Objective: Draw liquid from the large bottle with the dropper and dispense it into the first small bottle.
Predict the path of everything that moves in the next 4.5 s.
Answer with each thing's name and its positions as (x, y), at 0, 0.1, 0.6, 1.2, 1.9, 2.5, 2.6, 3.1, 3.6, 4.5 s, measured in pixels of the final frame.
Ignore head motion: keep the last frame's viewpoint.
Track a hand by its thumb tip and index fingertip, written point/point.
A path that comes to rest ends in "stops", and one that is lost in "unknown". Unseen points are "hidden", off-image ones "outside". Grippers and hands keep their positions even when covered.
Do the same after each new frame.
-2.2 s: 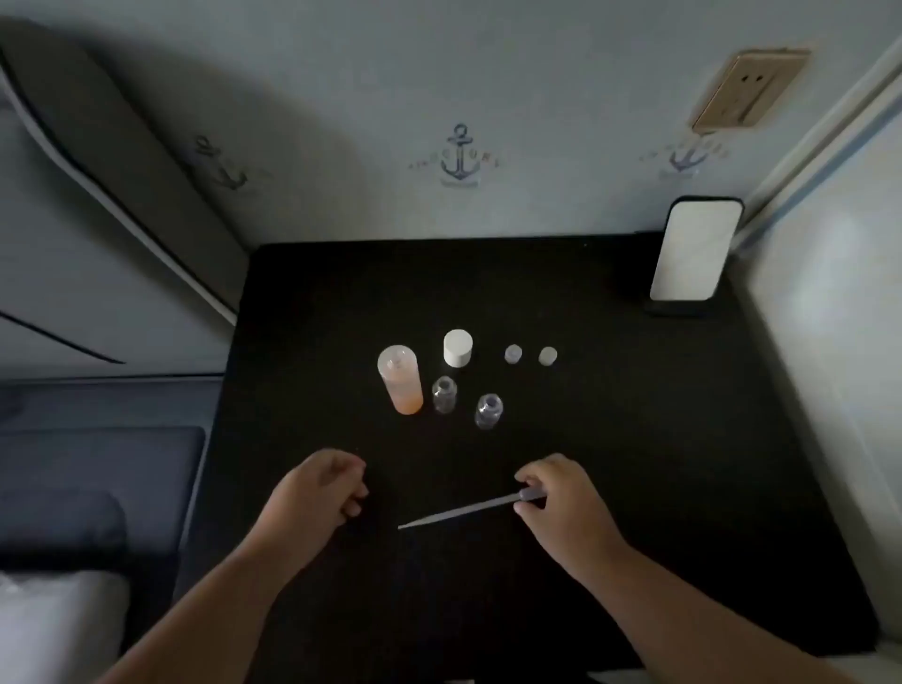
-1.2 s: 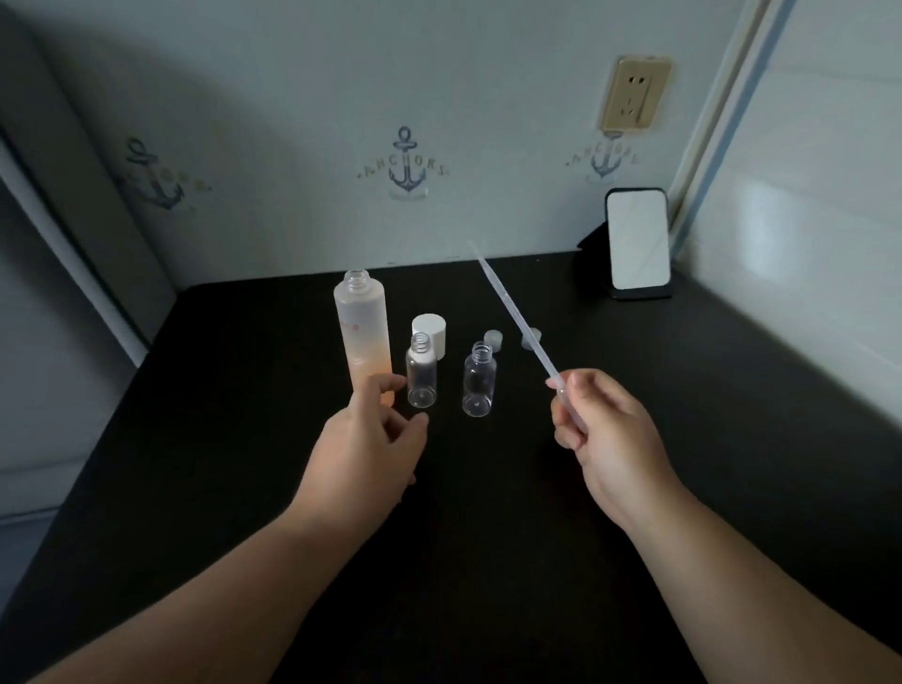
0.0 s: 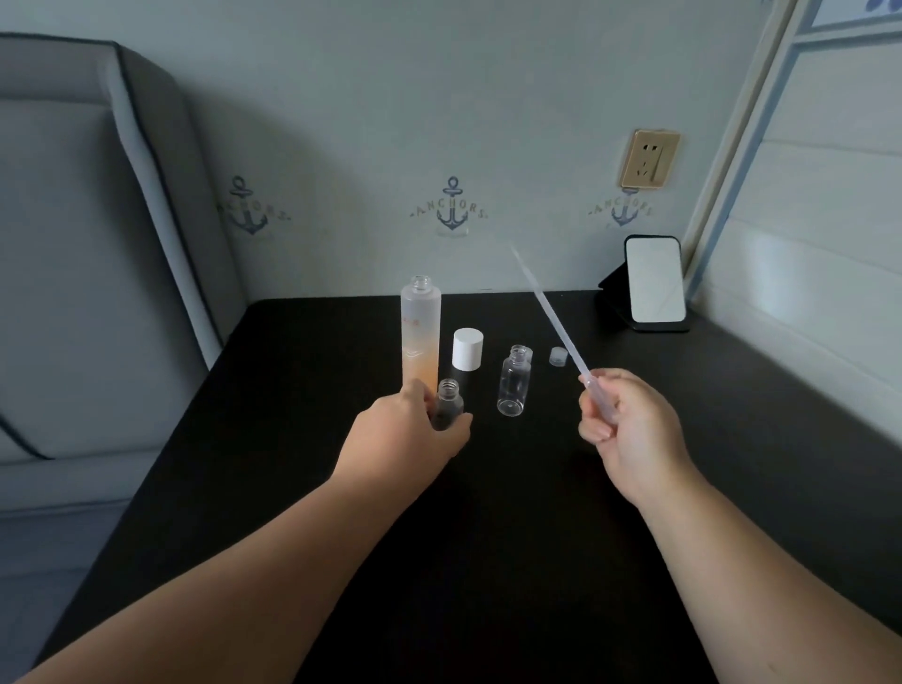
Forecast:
clear plastic dropper: (562, 331) (545, 316) (530, 279) (533, 282) (529, 257) (519, 254) (509, 258) (479, 278) (485, 257) (539, 272)
large frosted orange bottle: (420, 341) (420, 341) (420, 341) (417, 345) (402, 334) (411, 337) (419, 337) (425, 338) (424, 337) (410, 337)
left hand: (467, 411)/(432, 408) (472, 412)/(433, 417) (399, 350)/(370, 323) (426, 359)/(412, 334) (419, 350)/(404, 314) (417, 357)/(410, 323) (420, 360)/(414, 323) (426, 365)/(424, 331) (428, 363)/(422, 325) (423, 353)/(404, 324)
right hand: (592, 385)/(578, 379) (582, 361)/(570, 358) (576, 314)/(570, 313) (604, 303)/(585, 304) (598, 230)/(580, 245) (573, 205)/(567, 231) (552, 206)/(550, 228) (504, 231)/(509, 258) (514, 204)/(516, 236) (620, 247)/(613, 249)

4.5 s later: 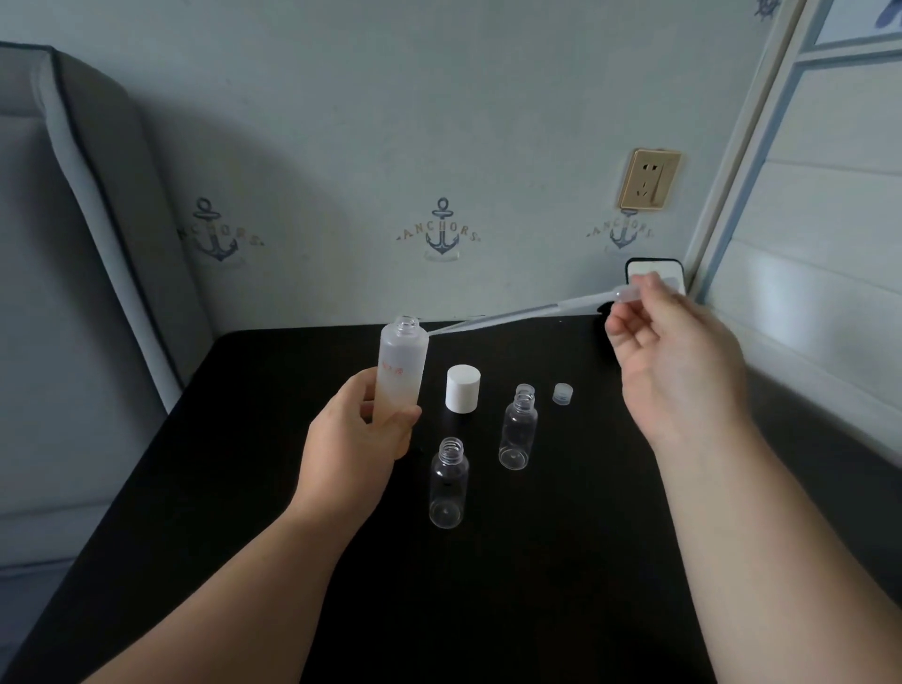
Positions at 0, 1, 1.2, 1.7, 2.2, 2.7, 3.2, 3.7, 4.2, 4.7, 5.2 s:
clear plastic dropper: (547, 309) (559, 391) (560, 392) (562, 386) (561, 390) (558, 399) (559, 403) (572, 381) (561, 366) (555, 341) (554, 310)
small clear bottle: (448, 484) (451, 480) (450, 479) (444, 459) (449, 457) (450, 459) (450, 460) (454, 461) (464, 479) stops
left hand: (414, 401)/(391, 370) (484, 490)/(465, 469) (478, 489)/(464, 475) (473, 473)/(467, 440) (482, 475)/(464, 434) (484, 477)/(464, 453) (486, 478)/(463, 452) (488, 477)/(464, 454) (395, 393)/(369, 378) (422, 408)/(400, 380) (430, 407)/(414, 374)
right hand: (641, 282)/(633, 284) (636, 352)/(621, 350) (635, 353)/(621, 352) (638, 353)/(621, 341) (632, 348)/(622, 338) (631, 351)/(623, 347) (631, 355)/(631, 351) (650, 347)/(644, 332) (646, 351)/(636, 338) (644, 333)/(639, 324) (642, 303)/(639, 301)

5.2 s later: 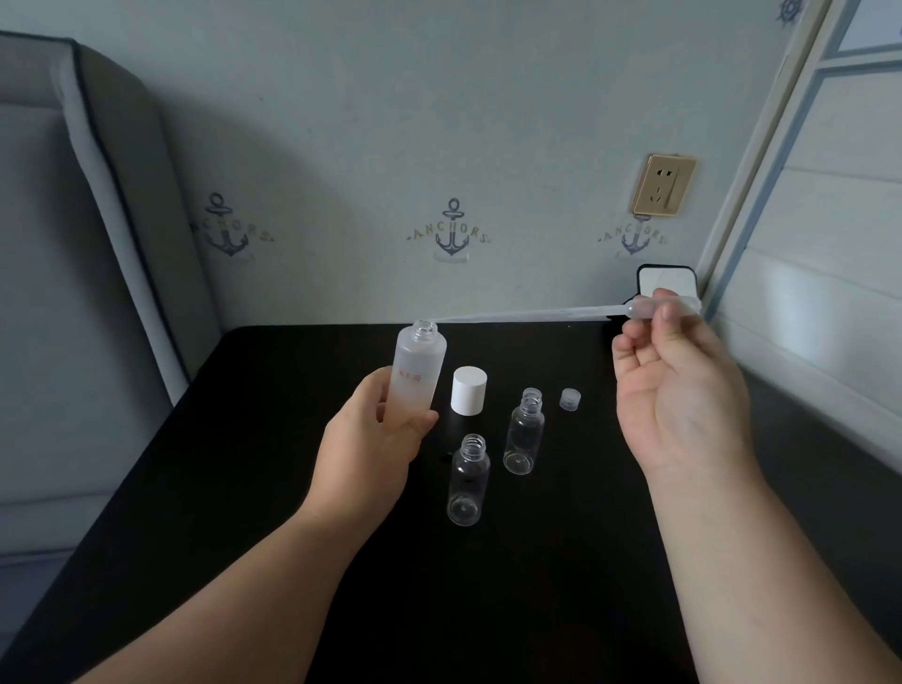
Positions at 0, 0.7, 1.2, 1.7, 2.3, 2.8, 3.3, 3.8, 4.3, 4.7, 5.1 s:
clear plastic dropper: (564, 312) (580, 298) (575, 299) (530, 304) (509, 315) (564, 295) (572, 322) (568, 372) (578, 389) (582, 394) (575, 397)
large frosted orange bottle: (411, 386) (419, 387) (423, 387) (430, 388) (433, 388) (427, 386) (416, 383) (409, 393) stops
small clear bottle: (468, 482) (468, 482) (468, 482) (468, 482) (468, 482) (468, 482) (468, 482) (468, 482) (468, 482) (472, 481) (456, 458)
left hand: (435, 407)/(419, 373) (435, 410)/(424, 371) (437, 411)/(427, 369) (440, 417)/(438, 374) (437, 419)/(427, 373) (436, 414)/(434, 372) (438, 408)/(418, 372) (436, 405)/(408, 377) (483, 466)/(469, 439) (497, 487)/(475, 452) (485, 476)/(481, 451)
right hand: (654, 307)/(652, 304) (667, 277)/(670, 269) (656, 271)/(666, 262) (588, 264)/(595, 262) (566, 275)/(561, 264) (638, 268)/(630, 254) (663, 317)/(660, 308) (654, 354)/(639, 341) (661, 357)/(645, 348) (660, 358)/(645, 350) (654, 358)/(645, 360)

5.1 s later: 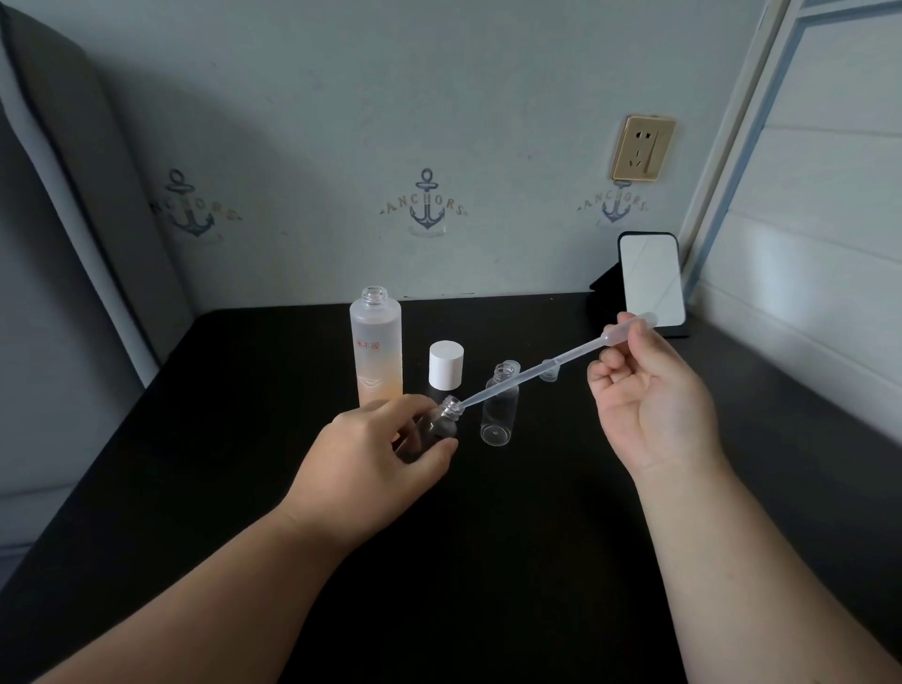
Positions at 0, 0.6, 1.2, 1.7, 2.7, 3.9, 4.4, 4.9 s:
clear plastic dropper: (548, 365) (532, 379) (539, 375) (556, 346) (543, 295) (534, 294) (476, 319) (482, 314)
large frosted orange bottle: (378, 362) (378, 362) (378, 362) (378, 362) (384, 369) (397, 366) (405, 371) (405, 368)
small clear bottle: (428, 430) (431, 434) (435, 433) (451, 453) stops
left hand: (454, 446)/(451, 421) (457, 447)/(452, 416) (460, 448)/(455, 418) (474, 468)/(452, 431) (409, 382)/(384, 340) (400, 396)/(385, 341) stops
right hand: (626, 322)/(616, 324) (612, 330)/(603, 323) (617, 325)/(614, 322) (642, 321)/(627, 311) (645, 302)/(636, 299) (611, 262)/(613, 259) (537, 287)/(530, 283) (544, 284)/(535, 286)

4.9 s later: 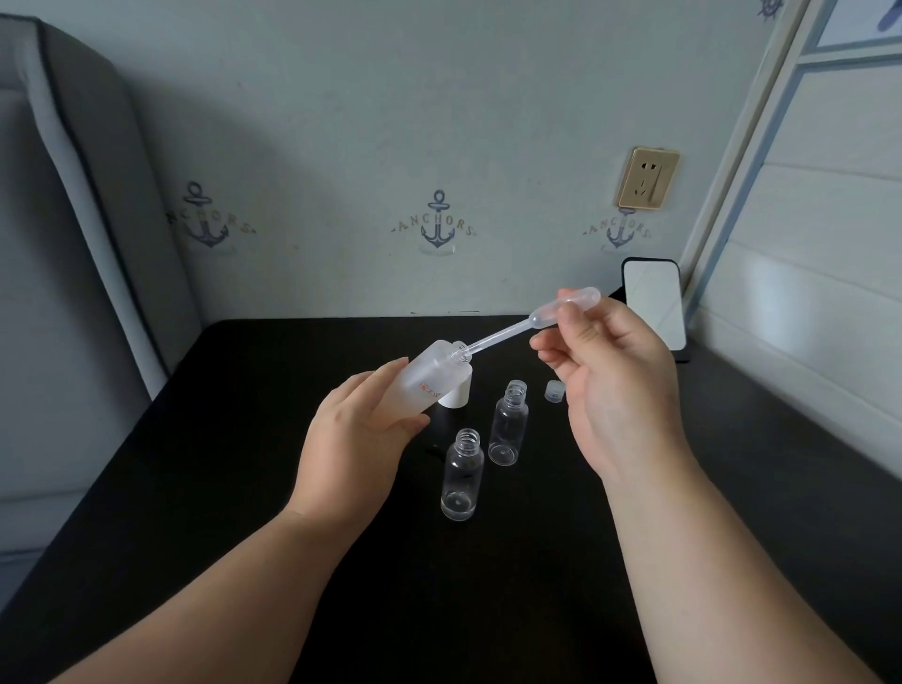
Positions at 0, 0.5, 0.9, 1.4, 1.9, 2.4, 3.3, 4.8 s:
clear plastic dropper: (499, 337) (564, 319) (561, 339) (549, 371) (563, 376) (565, 378) (558, 391) (556, 362)
large frosted orange bottle: (419, 386) (399, 375) (387, 379) stops
small clear bottle: (462, 477) (462, 477) (462, 477) (462, 477) (462, 477) (446, 452) (445, 456) (452, 477)
left hand: (418, 417)/(400, 357) (405, 400)/(389, 350) (406, 397)/(378, 357) (378, 380)/(339, 347) (494, 497)/(473, 432) (469, 473)/(466, 441) (471, 481)/(473, 433) (451, 437)/(447, 432)
right hand: (561, 311)/(551, 312) (655, 314)/(647, 314) (647, 336)/(640, 335) (634, 341)/(623, 337) (643, 339)/(629, 340) (643, 342)/(631, 341) (627, 342)/(624, 346) (645, 342)/(631, 335)

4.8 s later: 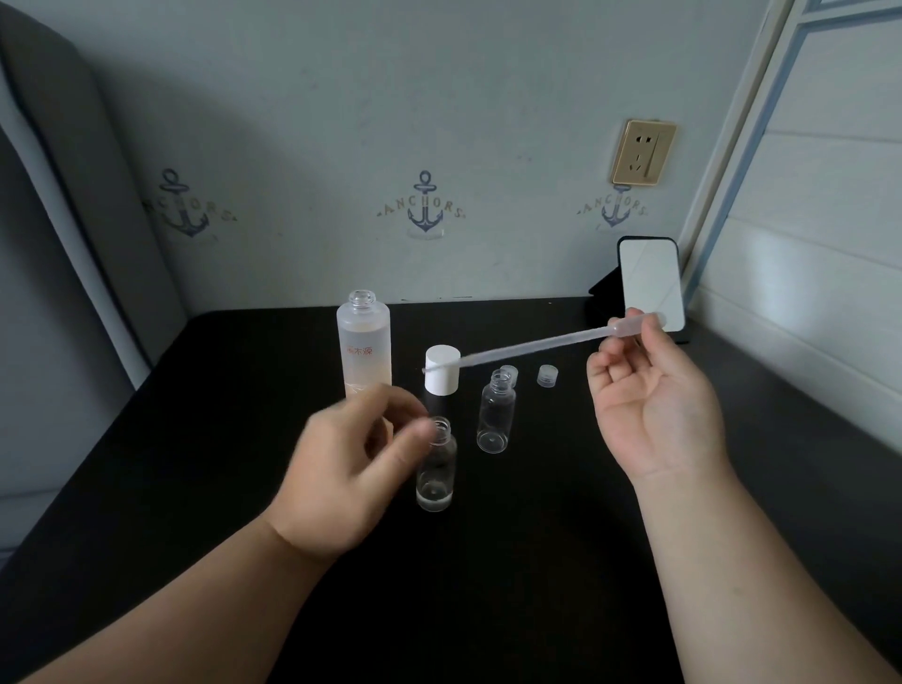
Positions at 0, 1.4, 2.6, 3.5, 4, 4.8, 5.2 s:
clear plastic dropper: (544, 344) (550, 324) (490, 352) (555, 357) (553, 366) (560, 359) (546, 378)
large frosted orange bottle: (366, 368) (385, 372) (404, 386) (368, 367) (362, 372) stops
small clear bottle: (437, 465) (437, 465) (437, 465) (437, 465) (437, 465) (432, 446) (431, 447)
left hand: (428, 423)/(426, 419) (387, 402)/(377, 350) (397, 417)/(386, 353) (395, 390)/(363, 354) (372, 382)/(316, 328) (455, 469)/(444, 434) (454, 471)/(454, 424)
right hand: (635, 320)/(621, 314) (643, 310)/(636, 312) (560, 332)/(550, 322) (643, 319)/(626, 314) (634, 316)/(624, 318) (638, 310)/(630, 312) (619, 318)/(614, 325)

